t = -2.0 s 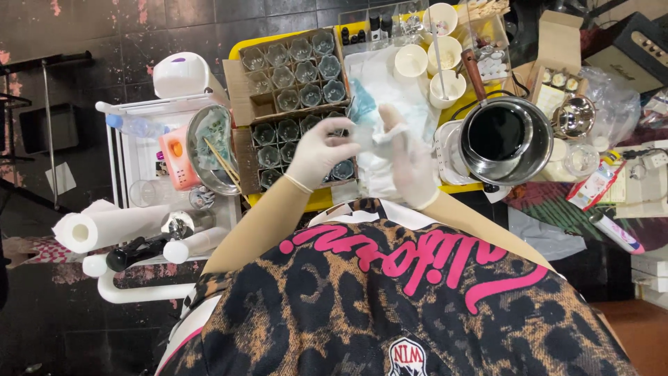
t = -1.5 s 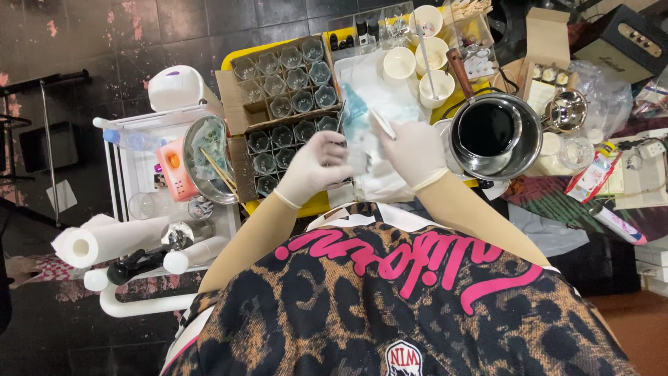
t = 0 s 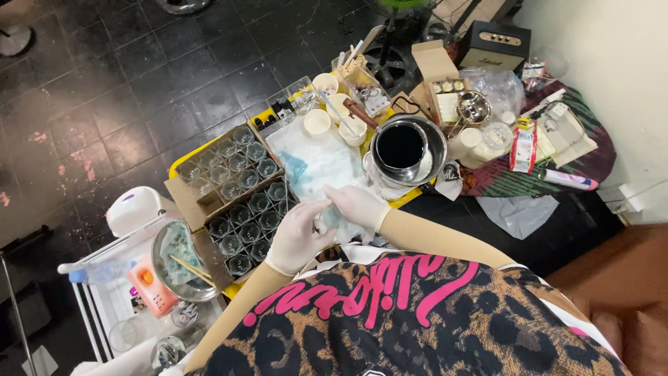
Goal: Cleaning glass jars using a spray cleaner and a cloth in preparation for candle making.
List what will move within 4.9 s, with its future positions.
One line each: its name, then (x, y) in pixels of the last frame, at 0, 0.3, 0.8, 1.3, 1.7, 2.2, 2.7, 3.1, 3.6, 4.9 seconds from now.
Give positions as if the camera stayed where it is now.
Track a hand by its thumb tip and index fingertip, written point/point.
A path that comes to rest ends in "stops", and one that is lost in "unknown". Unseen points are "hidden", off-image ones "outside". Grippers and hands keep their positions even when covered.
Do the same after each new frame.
white wiping cloth: (342, 217) (334, 222) (336, 212) (353, 210) (357, 213) (354, 207) (355, 206) (355, 207) (340, 204) (335, 210)
small clear glass jar: (328, 217) (309, 208) (312, 220) (190, 221) (212, 210) stops
small clear glass jar: (267, 167) (267, 167) (267, 167) (267, 167) (267, 167) (267, 167) (272, 173) (276, 178) (281, 184) (319, 203)
left hand: (333, 230)/(328, 202) (324, 213)/(299, 190) (313, 210)/(320, 206) (224, 205)/(198, 207) (237, 203)/(220, 197) (283, 168)/(265, 167) (276, 166)/(269, 163) (282, 171)/(269, 171) (279, 193)/(280, 178) (320, 224)/(310, 199)
right hand: (333, 200)/(326, 192) (326, 191)/(318, 186) (326, 212)/(320, 201) (354, 190)/(357, 194) (366, 192)/(369, 201) (367, 189)/(368, 199) (369, 190)/(367, 199) (368, 190)/(366, 199) (355, 207)/(345, 184) (330, 182)/(313, 188)

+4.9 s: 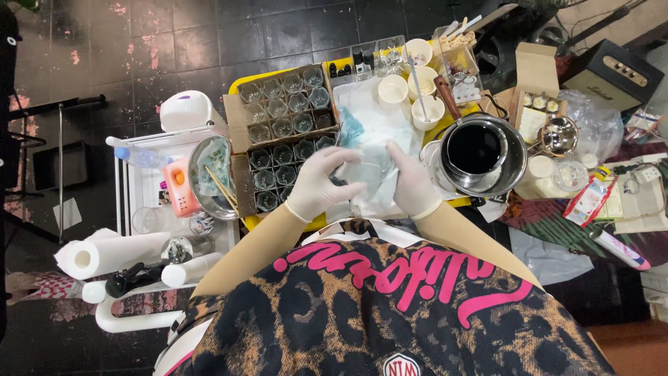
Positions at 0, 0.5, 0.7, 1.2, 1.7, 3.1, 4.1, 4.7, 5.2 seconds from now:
white wiping cloth: (380, 178) (385, 198) (384, 185) (379, 169) (380, 169) (385, 183) stops
small clear glass jar: (367, 165) (378, 184) (371, 173) (364, 163) (355, 155) (320, 118) stops
left hand: (361, 185)/(359, 157) (372, 201)/(381, 170) (374, 193)/(372, 165) (350, 149)/(374, 144) (371, 177)/(360, 146) (338, 130)/(318, 110) (318, 169)/(312, 169) (285, 109)/(285, 109) (301, 122)/(292, 121)
right hand: (386, 147)/(366, 148) (384, 154)/(363, 157) (391, 159)/(383, 154) (399, 157)/(398, 138) (392, 167)/(390, 140) (405, 179)/(397, 181) (396, 182)/(386, 183) (400, 184)/(393, 189) (399, 190)/(393, 182)

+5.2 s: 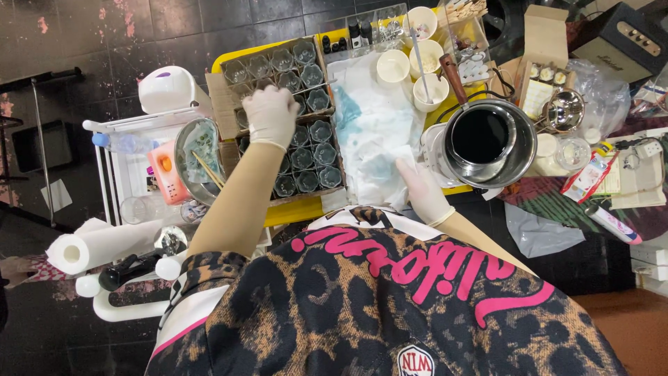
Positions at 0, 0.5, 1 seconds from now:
left hand: (298, 106)/(289, 105) (334, 140)/(314, 129) (333, 139)/(311, 132)

